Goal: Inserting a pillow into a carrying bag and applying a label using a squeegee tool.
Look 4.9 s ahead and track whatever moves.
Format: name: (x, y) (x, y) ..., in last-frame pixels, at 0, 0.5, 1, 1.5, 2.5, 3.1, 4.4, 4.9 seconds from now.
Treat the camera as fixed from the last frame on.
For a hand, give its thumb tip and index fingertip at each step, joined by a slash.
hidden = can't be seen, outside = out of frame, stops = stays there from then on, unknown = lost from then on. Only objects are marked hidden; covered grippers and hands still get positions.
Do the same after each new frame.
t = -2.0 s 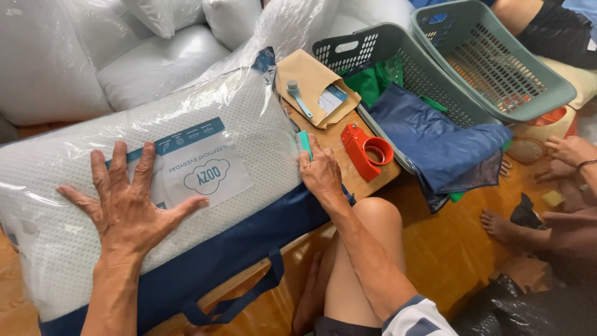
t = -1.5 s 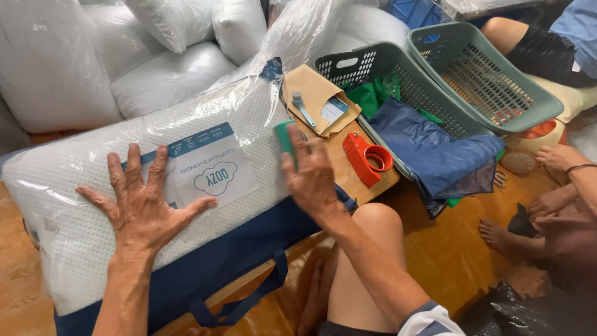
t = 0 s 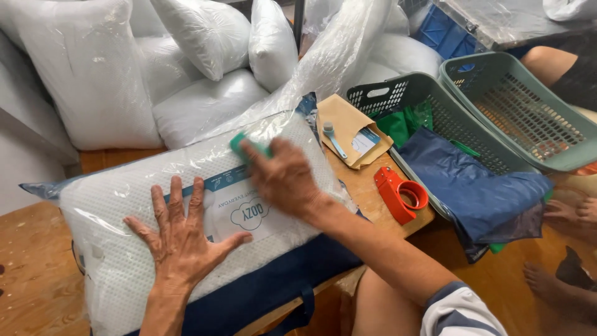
teal squeegee block: (250, 147) (203, 143) (305, 115) (271, 163) (319, 146) (315, 151) (297, 163) (277, 130)
left hand: (248, 240)/(199, 182) (252, 238)/(198, 181) (250, 239)/(199, 182) (248, 235)/(197, 180) (241, 233)/(193, 178) (245, 226)/(188, 178) (218, 252)/(155, 211) (234, 258)/(159, 209)
right hand: (252, 161)/(244, 141) (211, 144)/(204, 128) (311, 121)/(305, 113) (284, 172)/(274, 141) (324, 153)/(323, 145) (315, 162)/(329, 136) (291, 181)/(297, 152) (266, 142)/(269, 118)

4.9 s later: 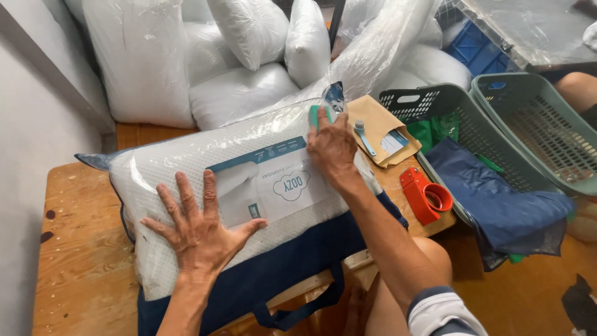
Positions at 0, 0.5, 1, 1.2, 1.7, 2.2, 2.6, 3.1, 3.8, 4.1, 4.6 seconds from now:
white pillow in clear and navy carrying bag: (254, 196) (254, 196) (254, 196) (254, 196) (254, 196) (249, 208) (246, 201) (248, 199) (241, 200) (235, 199) (240, 204)
teal squeegee block: (319, 117) (292, 101) (202, 127) (315, 95) (343, 143) (292, 134) (276, 225) (229, 290) (218, 188) (185, 205) (207, 130)
left hand: (268, 226)/(209, 171) (270, 226)/(208, 173) (270, 226)/(210, 173) (269, 225)/(211, 172) (202, 202)/(132, 177) (178, 283)/(154, 273) (197, 286)/(163, 284) (199, 312)/(180, 290) (262, 280)/(185, 292) (263, 280)/(185, 293) (271, 283)/(191, 291)
right hand: (308, 126)/(313, 105) (288, 110)/(293, 109) (215, 130)/(220, 135) (315, 101)/(326, 105) (342, 154)/(354, 128) (295, 151)/(298, 126) (285, 233)/(282, 211) (242, 285)/(227, 270) (230, 195)/(218, 174) (200, 212)/(189, 184) (209, 145)/(216, 131)

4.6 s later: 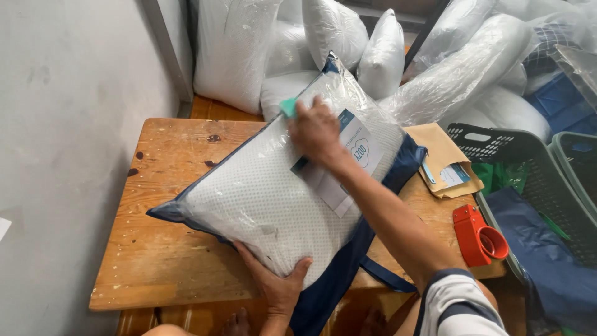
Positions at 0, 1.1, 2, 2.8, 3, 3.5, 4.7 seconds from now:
teal squeegee block: (290, 109) (250, 125) (235, 228) (316, 187) (376, 133) (372, 159) (269, 223)
left hand: (311, 259)/(240, 244) (311, 259)/(241, 243) (305, 256)/(241, 239) (279, 268)/(237, 243) (275, 270)/(235, 244) (273, 261)/(231, 244) (220, 270)/(227, 229)
right hand: (289, 122)/(296, 112) (244, 137)/(257, 133) (247, 232)/(236, 210) (324, 197)/(328, 178) (369, 146)/(383, 133) (367, 176)/(377, 159) (280, 235)/(273, 212)

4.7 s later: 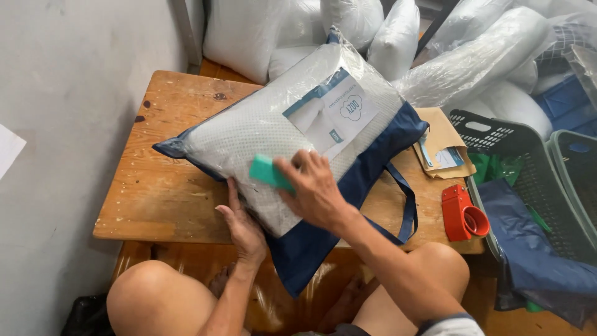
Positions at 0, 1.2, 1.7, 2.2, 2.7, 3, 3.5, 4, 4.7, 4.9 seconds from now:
white pillow in clear and navy carrying bag: (298, 145) (295, 137) (299, 116) (301, 116) (308, 123) (309, 123) (302, 122) (309, 127) (300, 125) (300, 126)
teal squeegee block: (270, 173) (325, 176) (305, 167) (332, 230) (342, 197) (368, 205) (364, 203) (328, 176) (318, 185) (308, 203)
left hand: (220, 208)/(230, 176) (268, 190)/(235, 185) (271, 184)/(250, 191) (278, 187)/(275, 189) (296, 207)/(304, 212) (301, 210)/(308, 211) (296, 210)/(306, 213) (274, 210)/(275, 218) (271, 216)/(278, 226) (271, 217)/(276, 227)
right hand: (279, 186)/(275, 162) (323, 191)/(328, 166) (314, 178)/(311, 157) (345, 229)/(333, 214) (334, 207)/(351, 195) (351, 209)/(374, 206) (351, 212)/(372, 208) (329, 191)/(341, 167) (318, 197)/(323, 176) (310, 211)/(311, 196)

